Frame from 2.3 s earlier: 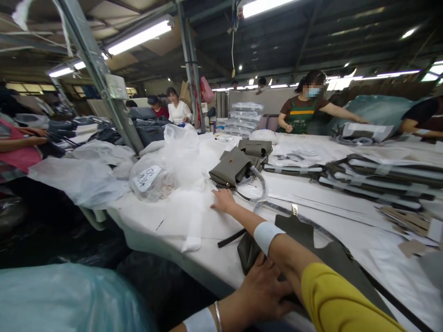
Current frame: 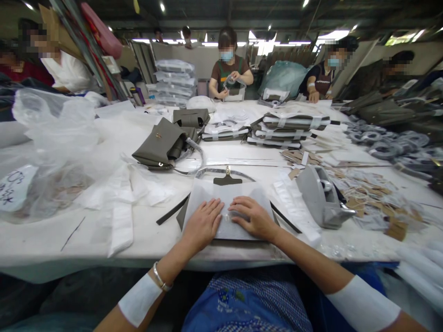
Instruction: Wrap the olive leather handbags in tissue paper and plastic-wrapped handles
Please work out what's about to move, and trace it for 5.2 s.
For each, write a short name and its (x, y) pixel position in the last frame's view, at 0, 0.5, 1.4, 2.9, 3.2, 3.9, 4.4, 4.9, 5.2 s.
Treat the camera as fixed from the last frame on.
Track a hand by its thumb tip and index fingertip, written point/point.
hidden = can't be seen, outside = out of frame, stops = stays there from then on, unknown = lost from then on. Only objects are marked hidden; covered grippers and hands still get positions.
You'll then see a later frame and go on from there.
olive leather handbag: (227, 211) (227, 212) (227, 211) (226, 200) (226, 204) (222, 206) (230, 214) stops
white tissue paper sheet: (227, 209) (227, 211) (227, 212) (226, 201) (225, 205) (216, 209) (232, 215) (228, 217) (227, 219)
left hand: (220, 216)/(224, 204) (221, 218)/(225, 205) (220, 231)/(227, 209) (218, 205)/(211, 203) (222, 210)/(210, 206) (224, 220)/(232, 212) (230, 235)/(234, 209) (230, 233)/(231, 212) (227, 233)/(225, 215)
right hand: (233, 218)/(227, 209) (234, 221)/(227, 222) (236, 225)/(229, 207) (238, 197)/(243, 200) unknown

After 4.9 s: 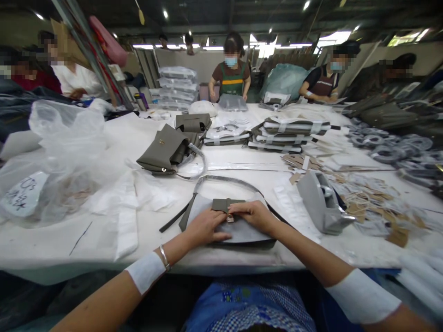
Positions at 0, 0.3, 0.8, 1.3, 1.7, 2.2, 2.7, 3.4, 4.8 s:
left hand: (231, 238)/(232, 217) (228, 238)/(226, 221) (230, 239)/(227, 218) (230, 239)/(225, 221) (228, 226)/(226, 225) (230, 225)/(226, 227) (223, 268)/(221, 275) (188, 281)/(191, 273) (223, 245)/(232, 233)
right hand: (236, 212)/(227, 212) (236, 218)/(227, 218) (233, 225)/(226, 219) (231, 229)/(226, 220) (232, 230)/(226, 220) (232, 229)/(226, 221) stops

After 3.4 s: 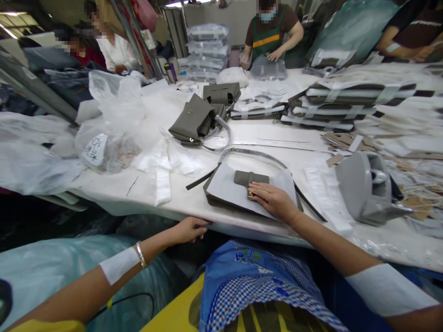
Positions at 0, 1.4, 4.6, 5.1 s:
folded white padding strip: hidden hidden (393, 110) (270, 184)
left hand: (209, 231)/(211, 227) (241, 210)/(252, 202) unknown
right hand: (254, 197)/(247, 190) (255, 196)/(247, 189) outside (286, 193)/(281, 189)

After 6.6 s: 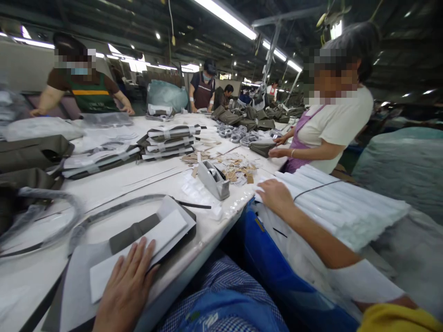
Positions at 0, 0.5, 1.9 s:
olive leather handbag: (128, 263) (129, 258) (133, 249)
white tissue paper sheet: (121, 263) (122, 260) (124, 253)
folded white padding strip: (140, 254) (141, 250) (144, 243)
left hand: (155, 271)/(154, 244) (146, 269)/(156, 243) (139, 278)/(151, 239)
right hand: (258, 192)/(257, 190) (284, 188)/(285, 185) (161, 271)/(143, 270)

